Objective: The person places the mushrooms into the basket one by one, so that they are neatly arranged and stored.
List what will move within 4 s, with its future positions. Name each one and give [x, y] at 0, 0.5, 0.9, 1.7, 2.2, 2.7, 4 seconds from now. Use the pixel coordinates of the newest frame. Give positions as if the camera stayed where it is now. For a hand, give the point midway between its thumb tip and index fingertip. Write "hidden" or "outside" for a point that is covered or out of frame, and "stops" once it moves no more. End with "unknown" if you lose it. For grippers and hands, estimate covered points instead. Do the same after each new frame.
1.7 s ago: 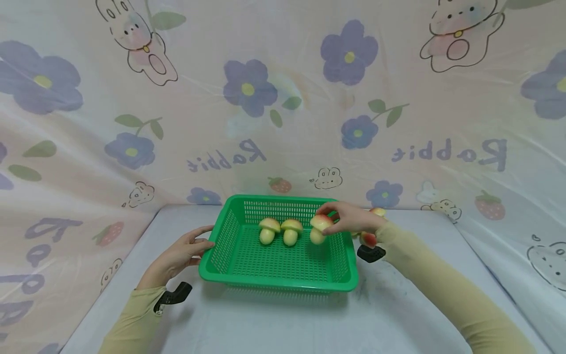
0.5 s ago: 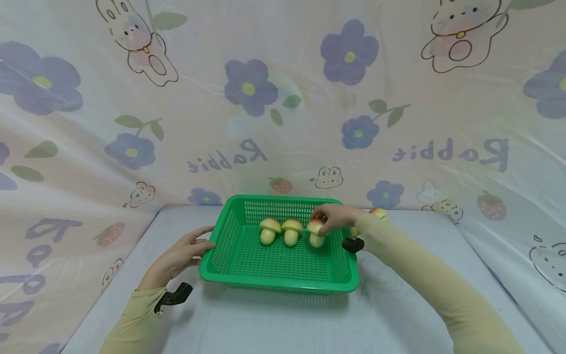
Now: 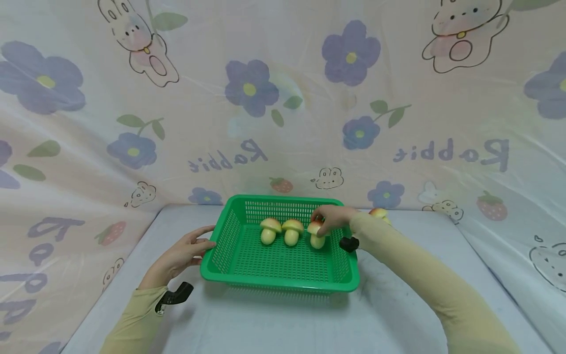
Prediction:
right hand: [317, 229] [315, 230] [315, 228] [315, 223] [331, 211] [374, 208] [386, 229]

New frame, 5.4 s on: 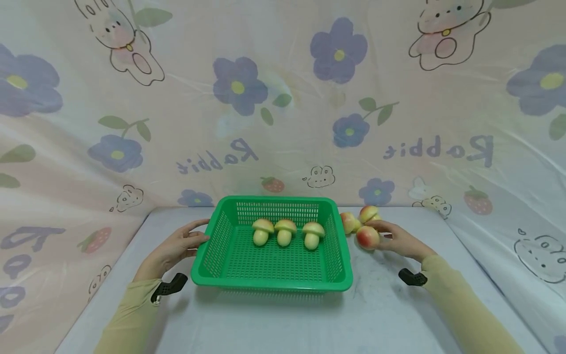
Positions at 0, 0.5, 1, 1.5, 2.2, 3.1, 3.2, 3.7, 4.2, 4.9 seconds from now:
yellow toy mushroom with reddish cap: [368, 238] [369, 241] [370, 243] [366, 248] [369, 247] [377, 235] [376, 233] [360, 225] [345, 220] [310, 223]
right hand: [372, 235] [373, 241] [370, 242] [370, 244] [366, 245] [377, 234] [376, 231] [361, 223] [346, 217] [310, 219]

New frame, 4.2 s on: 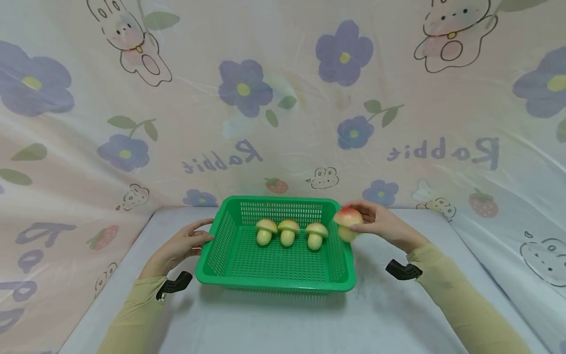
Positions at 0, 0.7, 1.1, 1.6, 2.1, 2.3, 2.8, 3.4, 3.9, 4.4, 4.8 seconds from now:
yellow toy mushroom with reddish cap: [348, 222] [313, 224] [292, 228] [277, 237] [268, 245] [265, 250] [264, 254] [264, 259] stops
right hand: [349, 219] [313, 220] [292, 221] [275, 231] [266, 240] [264, 244] stops

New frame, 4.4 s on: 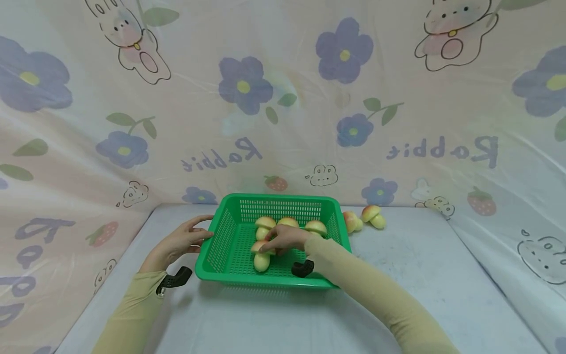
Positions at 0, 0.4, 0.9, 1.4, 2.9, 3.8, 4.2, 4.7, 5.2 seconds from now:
right hand: [264, 248] [264, 246] [273, 222] [301, 203] [402, 221] [396, 218] [389, 214] [382, 213] [377, 212]

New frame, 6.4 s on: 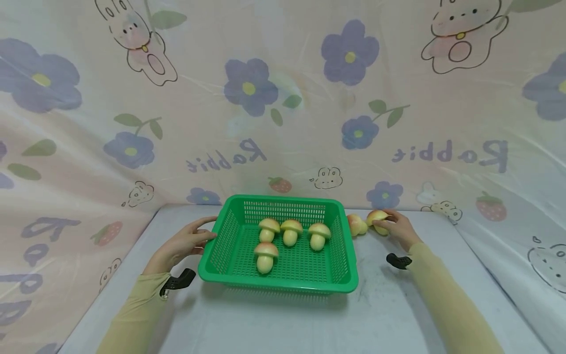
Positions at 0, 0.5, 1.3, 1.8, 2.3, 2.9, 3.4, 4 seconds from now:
yellow toy mushroom with reddish cap: [378, 222] [387, 227] [396, 236] [393, 232] [371, 224] [329, 231] [309, 237] [300, 242]
right hand: [382, 216] [391, 220] [400, 229] [396, 226] [374, 217] [330, 225] [309, 233] [298, 237]

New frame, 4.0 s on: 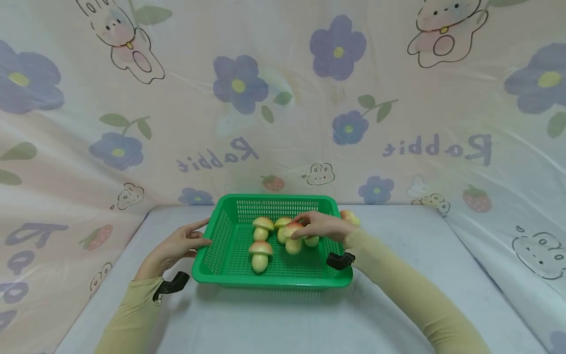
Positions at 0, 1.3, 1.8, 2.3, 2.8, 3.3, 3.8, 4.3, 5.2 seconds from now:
yellow toy mushroom with reddish cap: [294, 238] [288, 257] [287, 256] [284, 256] stops
right hand: [292, 233] [290, 256] [288, 254] [286, 249] [289, 248] [292, 242] [300, 232] [316, 218] [374, 207]

